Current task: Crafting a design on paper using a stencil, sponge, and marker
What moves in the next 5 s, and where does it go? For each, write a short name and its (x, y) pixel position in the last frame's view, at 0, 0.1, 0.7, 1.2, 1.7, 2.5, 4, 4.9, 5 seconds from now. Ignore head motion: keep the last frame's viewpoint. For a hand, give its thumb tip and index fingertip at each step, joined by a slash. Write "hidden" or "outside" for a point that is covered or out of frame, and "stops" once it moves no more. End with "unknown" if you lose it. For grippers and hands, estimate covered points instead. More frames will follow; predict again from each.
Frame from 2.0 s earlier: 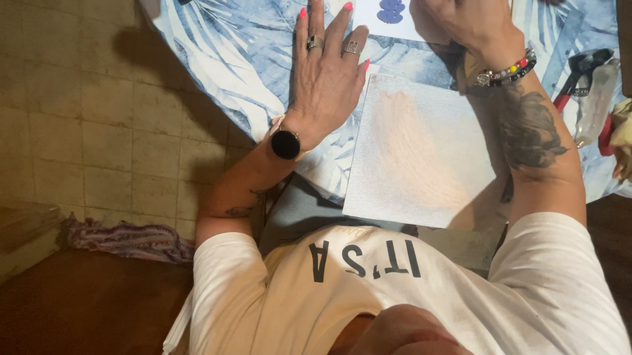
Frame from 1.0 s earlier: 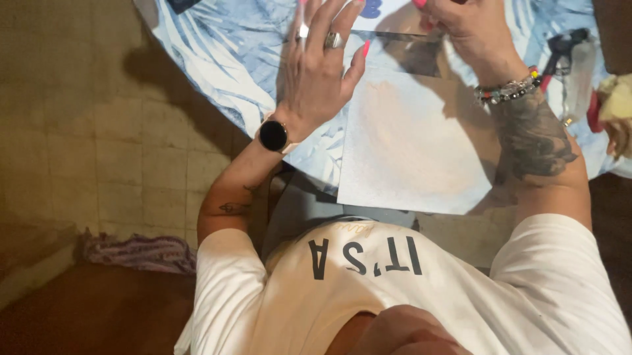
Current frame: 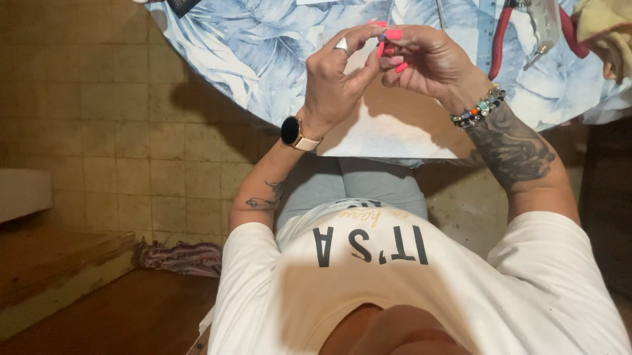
small purple piece: (382, 38) (382, 38) (378, 45) (365, 52) (364, 58) hidden hidden hidden (375, 72)
left hand: (377, 46)/(382, 30) (378, 47)/(382, 32) (373, 52)/(374, 40) (362, 59)/(353, 80) (361, 68)/(359, 63) (371, 129)/(359, 99) (375, 141)/(356, 101) (364, 86)/(369, 56) (362, 85)/(373, 59)
right hand: (390, 37)/(388, 38) (389, 38)/(386, 39) (383, 39)/(379, 59) (369, 48)/(368, 62) (368, 54)/(366, 68) (353, 53)/(369, 57) (339, 57)/(358, 64) (382, 70)/(385, 84) (377, 69)/(382, 84)

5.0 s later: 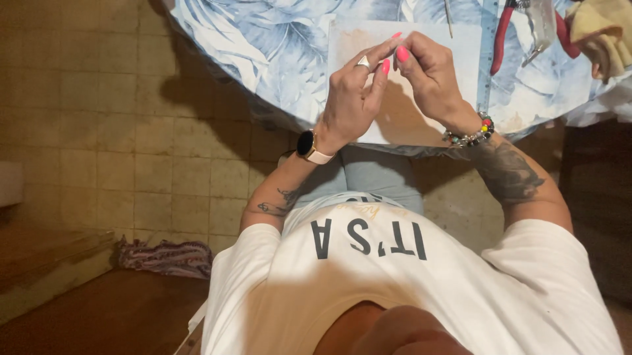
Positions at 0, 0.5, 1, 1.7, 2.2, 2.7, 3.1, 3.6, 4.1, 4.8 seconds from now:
left hand: (384, 65)/(396, 39) (386, 68)/(390, 55) (380, 66)/(379, 64) (380, 68)/(381, 69) (379, 101)/(378, 80) (372, 115)/(371, 90) (373, 118)/(370, 90) (372, 123)/(369, 90) (375, 125)/(370, 90) (386, 81)/(388, 46)
right hand: (399, 50)/(400, 68) (399, 49)/(399, 68) (390, 54)/(387, 73) (390, 54)/(387, 71) (404, 80)/(415, 83) (359, 46)/(372, 54) (400, 90)/(408, 94) (371, 74)/(380, 79) (357, 46)/(366, 52) (417, 62)/(419, 68)

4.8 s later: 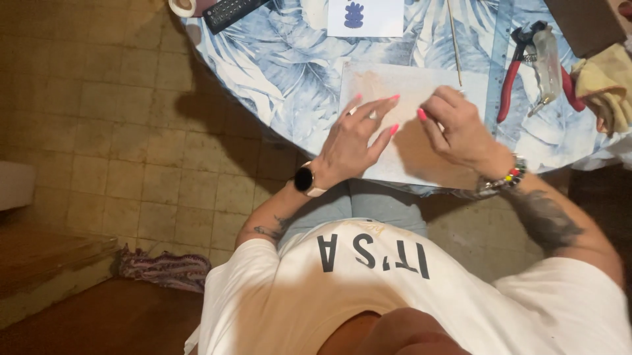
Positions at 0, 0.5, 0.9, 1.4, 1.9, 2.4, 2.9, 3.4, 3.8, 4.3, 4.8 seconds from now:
small purple piece: hidden (401, 86) (397, 90) (397, 94) (398, 105) hidden hidden hidden hidden (401, 106) (398, 112)
left hand: (394, 129)/(398, 99) (398, 101)/(400, 77) (393, 100)/(395, 86) (391, 105)/(394, 91) (388, 115)/(384, 95) (381, 153)/(379, 128) (381, 156)/(378, 128) (380, 158)/(378, 128) (381, 160)/(379, 129) (390, 114)/(374, 127) (388, 117)/(396, 101)
right hand: (424, 112)/(427, 117) (407, 83)/(403, 100) (402, 87)/(391, 97) (402, 90)/(394, 103) (400, 97)/(401, 112) (394, 114)/(399, 119) (414, 128)/(418, 132) (379, 86)/(385, 94) (444, 107)/(458, 107) (405, 100)/(407, 117) (402, 104)/(400, 119)

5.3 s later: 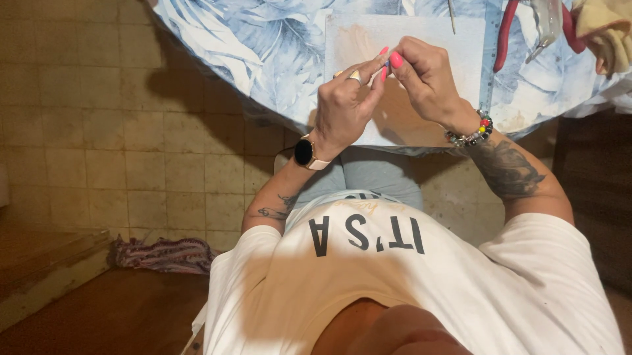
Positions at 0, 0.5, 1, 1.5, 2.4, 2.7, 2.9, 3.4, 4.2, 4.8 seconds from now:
small purple piece: (389, 65) hidden hidden hidden hidden hidden hidden (399, 87) (394, 87) (391, 87)
pale sandpaper sheet with peach smudge: (404, 81) (404, 81) (397, 67) (394, 60) (402, 76) stops
left hand: (380, 74)/(386, 55) (380, 97)/(378, 69) (373, 115)/(369, 83) (390, 137)/(364, 85) (376, 145)/(368, 93) (378, 147)/(370, 92) (391, 147)/(376, 86) (391, 101)/(397, 76) (391, 95)/(395, 73) (388, 93)/(396, 77)
right hand: (394, 57)/(390, 74) (397, 66)/(403, 71) (390, 52)/(404, 62) (389, 45)/(402, 48) (381, 35)/(390, 40) (418, 88)/(429, 94) (426, 87)/(429, 84) (407, 78)/(401, 97) (402, 84)/(392, 105) (397, 85)/(382, 94)

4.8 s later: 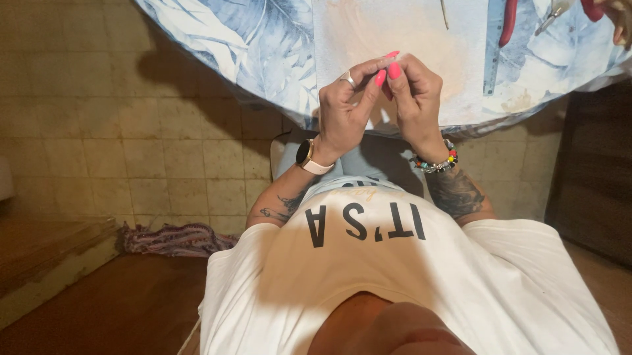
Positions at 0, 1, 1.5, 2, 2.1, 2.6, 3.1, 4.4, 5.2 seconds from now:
small purple piece: (386, 69) hidden hidden hidden hidden hidden (392, 75) (386, 87) (380, 66)
left hand: (382, 76)/(391, 58) (365, 97)/(363, 80) (364, 106)/(360, 87) (366, 114)/(361, 87) (365, 114)/(360, 86) (375, 99)/(370, 65) (385, 94)/(389, 63) (382, 93)/(384, 81) (372, 75)/(377, 60)
right hand: (392, 67)/(377, 77) (375, 56)/(382, 65) (361, 61)/(369, 61) (357, 38)/(366, 41) (355, 31)/(360, 38) (423, 65)/(436, 71) (399, 67)/(395, 86) (389, 78)/(378, 96) (385, 67)/(390, 63)

